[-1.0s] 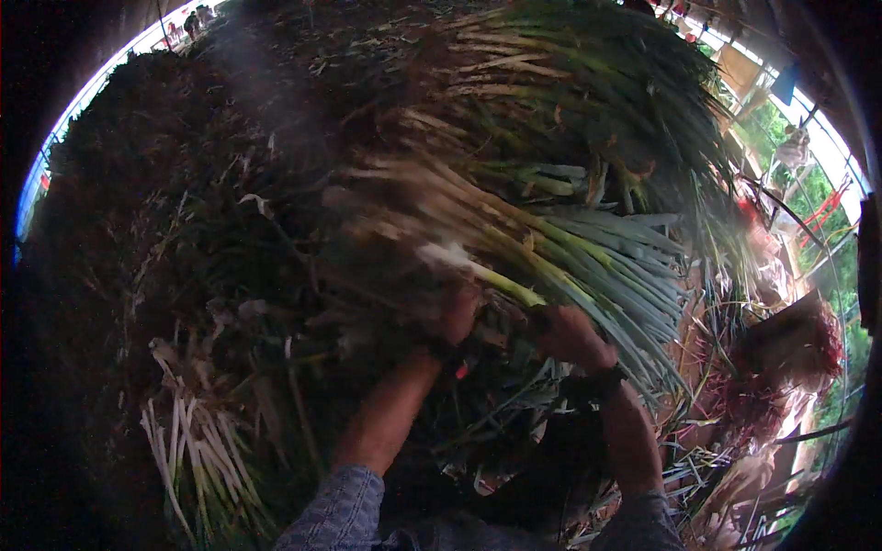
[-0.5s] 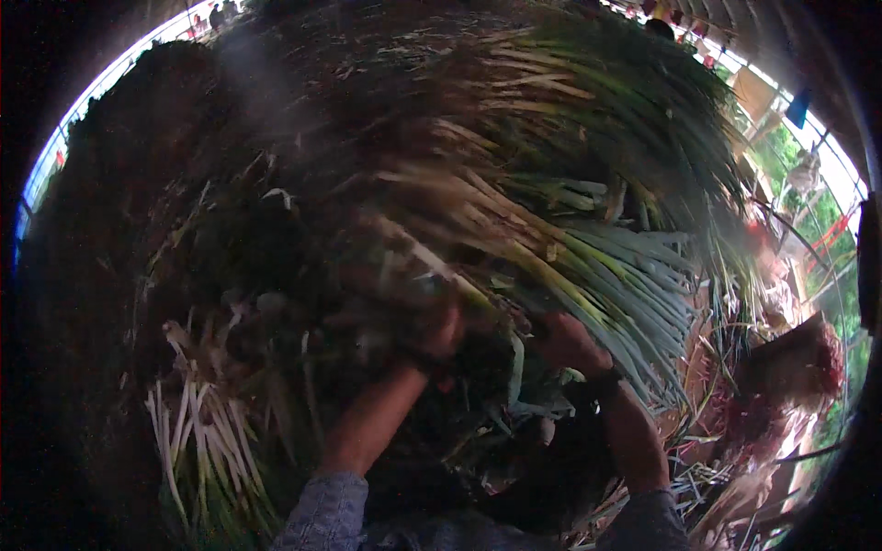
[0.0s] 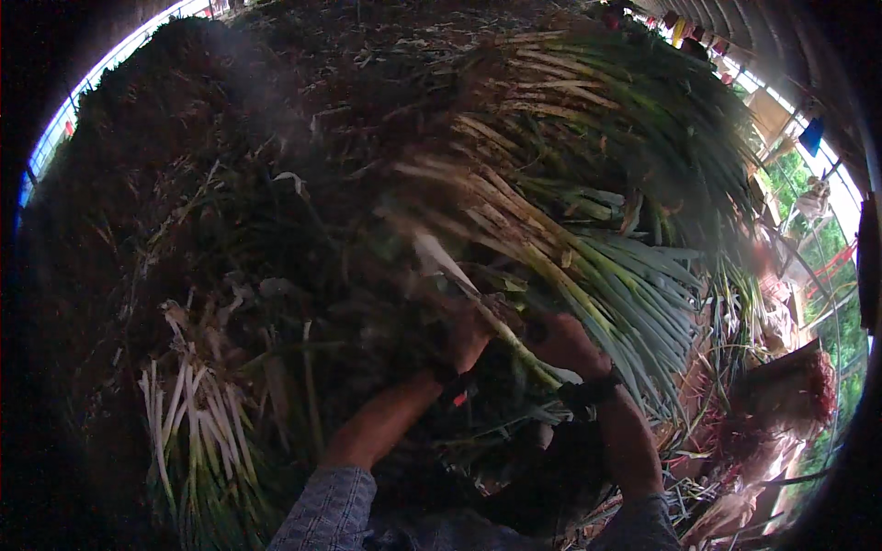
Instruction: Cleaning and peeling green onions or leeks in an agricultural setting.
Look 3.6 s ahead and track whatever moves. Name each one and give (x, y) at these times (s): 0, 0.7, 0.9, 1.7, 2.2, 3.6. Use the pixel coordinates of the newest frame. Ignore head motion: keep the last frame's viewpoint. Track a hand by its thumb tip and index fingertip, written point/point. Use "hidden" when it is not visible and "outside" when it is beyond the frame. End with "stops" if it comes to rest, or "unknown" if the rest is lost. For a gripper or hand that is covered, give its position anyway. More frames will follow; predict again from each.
green onion with white stalk: (491, 321) (478, 342) (479, 344) (419, 279) (129, 133) hidden
left hand: (477, 307)/(483, 300) (462, 298)/(479, 321) (455, 296)/(478, 322) (363, 222)/(384, 224) (141, 110)/(158, 116) (540, 283)/(529, 261)
right hand: (525, 335)/(527, 320) (525, 340)/(530, 315) (524, 339)/(529, 313) (555, 386)/(555, 368) (587, 356)/(591, 351) (629, 370)/(631, 363)

